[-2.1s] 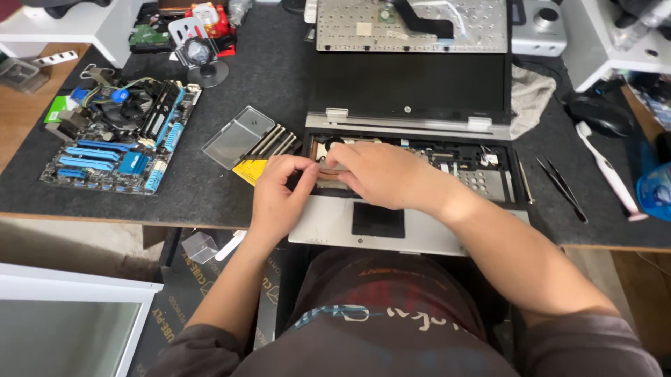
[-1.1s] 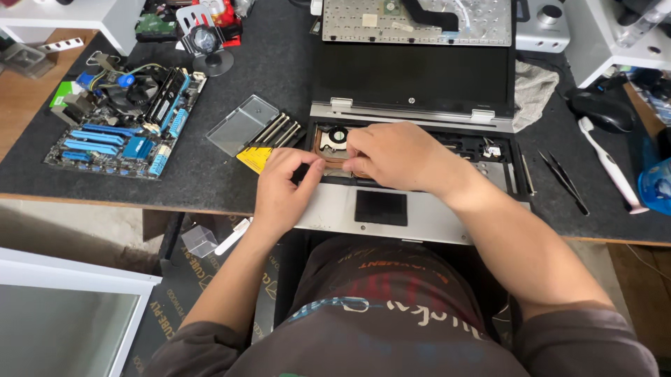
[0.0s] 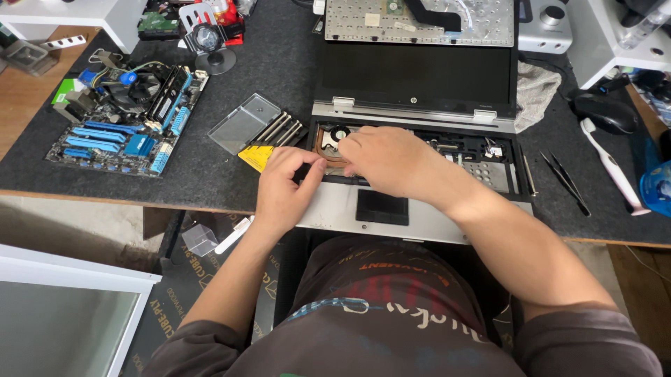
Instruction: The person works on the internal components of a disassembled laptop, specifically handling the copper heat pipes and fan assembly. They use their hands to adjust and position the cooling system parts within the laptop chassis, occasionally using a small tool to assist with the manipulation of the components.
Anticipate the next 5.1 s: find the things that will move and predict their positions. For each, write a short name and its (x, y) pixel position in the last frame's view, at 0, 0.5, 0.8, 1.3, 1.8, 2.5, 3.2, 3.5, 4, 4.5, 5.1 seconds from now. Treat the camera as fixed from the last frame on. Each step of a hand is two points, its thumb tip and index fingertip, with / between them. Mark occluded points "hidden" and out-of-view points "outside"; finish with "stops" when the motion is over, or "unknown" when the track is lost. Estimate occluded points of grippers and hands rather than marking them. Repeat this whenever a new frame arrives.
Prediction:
left hand: (322, 162)/(323, 164) (323, 162)/(323, 166) (322, 161)/(322, 161) (311, 154)/(312, 147) (310, 155)/(311, 147) (305, 154)/(308, 145) (298, 152)/(301, 146) stops
right hand: (342, 172)/(357, 163) (345, 173)/(360, 160) (349, 168)/(362, 157) (325, 159)/(337, 158) (326, 157)/(333, 155) (322, 162)/(328, 155) (322, 160)/(338, 163) (317, 174)/(325, 167) (321, 167)/(327, 162) (323, 172)/(326, 166) (314, 162)/(320, 153)

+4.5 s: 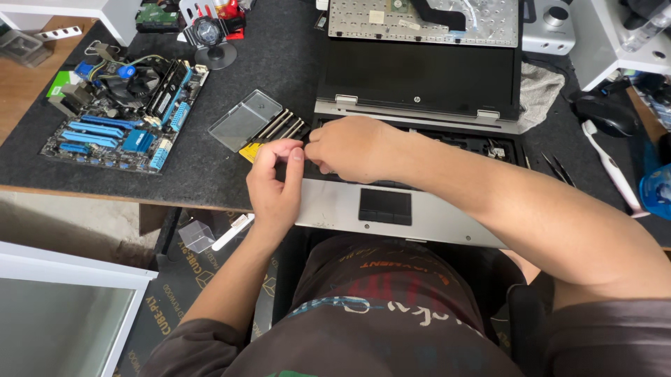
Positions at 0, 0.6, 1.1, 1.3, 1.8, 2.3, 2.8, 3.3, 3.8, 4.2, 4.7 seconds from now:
right hand: (324, 171)/(326, 164) (315, 161)/(320, 151) (329, 166)/(334, 160) (317, 168)/(334, 158) (328, 164)/(341, 158) (321, 156)/(342, 154) (325, 157)/(338, 156) (322, 164)/(329, 156) (320, 165)/(324, 154) stops

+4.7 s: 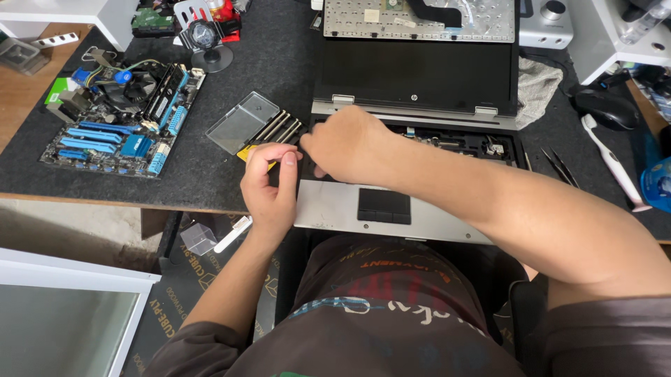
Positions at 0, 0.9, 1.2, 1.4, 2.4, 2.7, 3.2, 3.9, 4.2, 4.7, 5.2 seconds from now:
white cotton swab: hidden hidden hidden hidden hidden hidden hidden (374, 128) (377, 128) (399, 116) (408, 136)
left hand: (289, 153)/(294, 151) (291, 152)/(296, 151) (294, 152)/(298, 150) (296, 152)/(301, 150) (336, 147)/(331, 140) (336, 149)/(331, 140) (338, 150)/(334, 138) (340, 148)/(334, 138) (338, 150)/(334, 140) (338, 151)/(332, 137) (372, 173)/(371, 167)
right hand: (317, 170)/(324, 152) (377, 154)/(383, 152) (371, 150)/(381, 153) (372, 151)/(382, 151) (364, 143)/(376, 143) (367, 148)/(372, 150) (377, 158)/(385, 161) (386, 130)/(385, 132) (390, 128)/(386, 131) (407, 113)/(404, 113) (412, 135)/(414, 139)

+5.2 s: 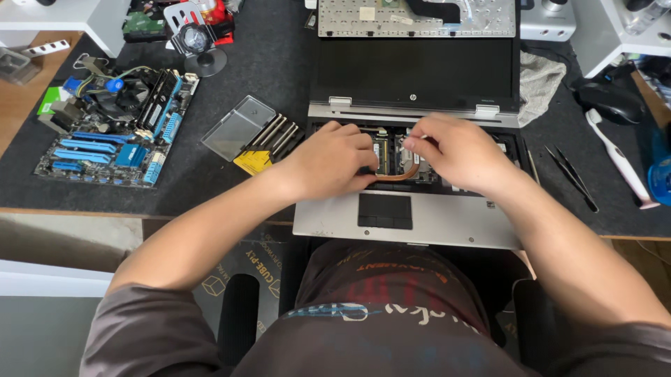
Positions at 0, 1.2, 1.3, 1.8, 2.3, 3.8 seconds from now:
white cotton swab: (407, 138) (455, 141) (453, 142) (449, 156) (452, 148) (446, 160)
left hand: (370, 177)/(369, 170) (361, 184)/(359, 179) (370, 175)/(366, 171) (406, 179)/(391, 172) stops
right hand: (411, 138)/(412, 141) (453, 139)/(455, 143) (451, 143)/(452, 145) (450, 159)/(459, 162) (454, 149)/(463, 154) (449, 161)/(453, 164)

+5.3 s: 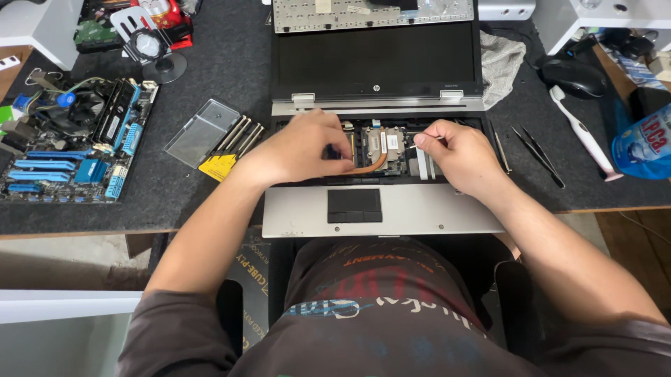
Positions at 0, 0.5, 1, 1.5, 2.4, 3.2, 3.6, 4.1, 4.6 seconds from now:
white cotton swab: (421, 141) (422, 144) (361, 157) (292, 172) (293, 174) hidden hidden hidden (329, 145)
left hand: (351, 166)/(345, 164) (351, 177)/(345, 171) (306, 139)/(303, 140) (276, 196)/(280, 185) stops
right hand: (421, 144)/(423, 151) (423, 140)/(427, 149) (392, 141)/(396, 142) (294, 155)/(308, 158) (292, 155)/(305, 161) (292, 167)/(288, 166) (293, 167)/(290, 163) (284, 162)/(297, 159) (328, 149)/(334, 158)

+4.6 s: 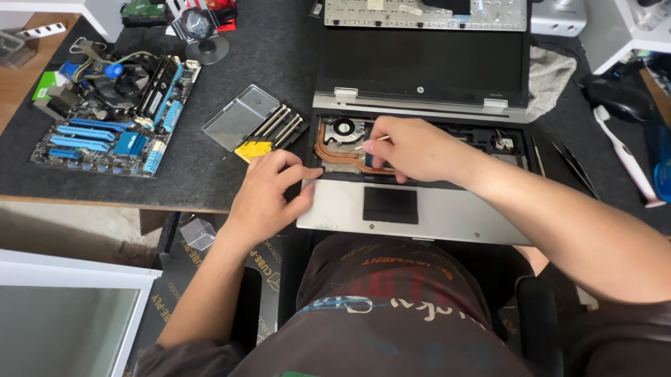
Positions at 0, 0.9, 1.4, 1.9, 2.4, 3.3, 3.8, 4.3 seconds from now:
white cotton swab: (372, 142) (360, 151) (365, 149) (358, 146) hidden hidden hidden (646, 153)
left hand: (313, 188)/(317, 177) (312, 188)/(317, 176) (311, 187)/(316, 177) (311, 185)/(316, 176) (296, 309)/(280, 267) (287, 313)/(277, 282) (264, 211)/(259, 195) (273, 206)/(270, 198)
right hand: (372, 146)/(375, 156) (372, 147)/(369, 148) (375, 167)/(377, 169) (369, 175)/(374, 174) (552, 249)/(552, 240) (511, 333)/(542, 297) (661, 249)/outside (566, 162)/(599, 150)

